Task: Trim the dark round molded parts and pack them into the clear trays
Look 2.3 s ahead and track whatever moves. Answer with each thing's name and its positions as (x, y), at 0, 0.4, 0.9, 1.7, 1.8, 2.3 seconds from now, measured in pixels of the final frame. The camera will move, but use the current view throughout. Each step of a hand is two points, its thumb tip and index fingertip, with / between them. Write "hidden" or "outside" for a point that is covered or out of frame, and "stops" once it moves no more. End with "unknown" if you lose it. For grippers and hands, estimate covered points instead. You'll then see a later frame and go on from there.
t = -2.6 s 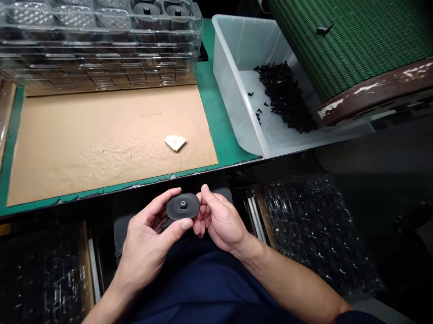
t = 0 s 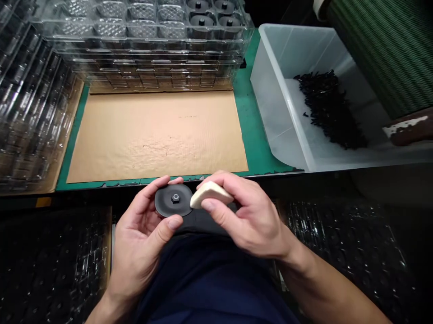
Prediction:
cream wedge-shaped sponge: (210, 193) (199, 195) (200, 195) (202, 197) (199, 200) (217, 145)
left hand: (181, 210)/(167, 179) (180, 216)/(165, 183) (179, 219)/(165, 184) (179, 221)/(163, 184) (181, 220)/(164, 184) (173, 215)/(160, 182)
right hand: (205, 199)/(200, 197) (198, 203)/(193, 209) (198, 203)/(199, 211) (197, 200)/(200, 210) (197, 200)/(201, 211) (222, 155)/(212, 149)

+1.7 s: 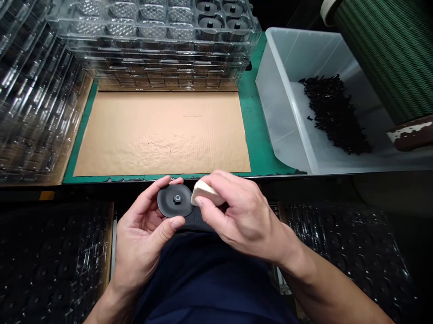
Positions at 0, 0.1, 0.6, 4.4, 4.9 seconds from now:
cream wedge-shaped sponge: (206, 193) (203, 195) (221, 143) hidden hidden
left hand: (183, 214)/(168, 179) (184, 214)/(169, 179) (177, 208)/(165, 177) (114, 121)/(121, 117) (116, 123)/(120, 119)
right hand: (201, 195)/(204, 205) (202, 195)/(205, 206) (226, 153)/(216, 148) unknown

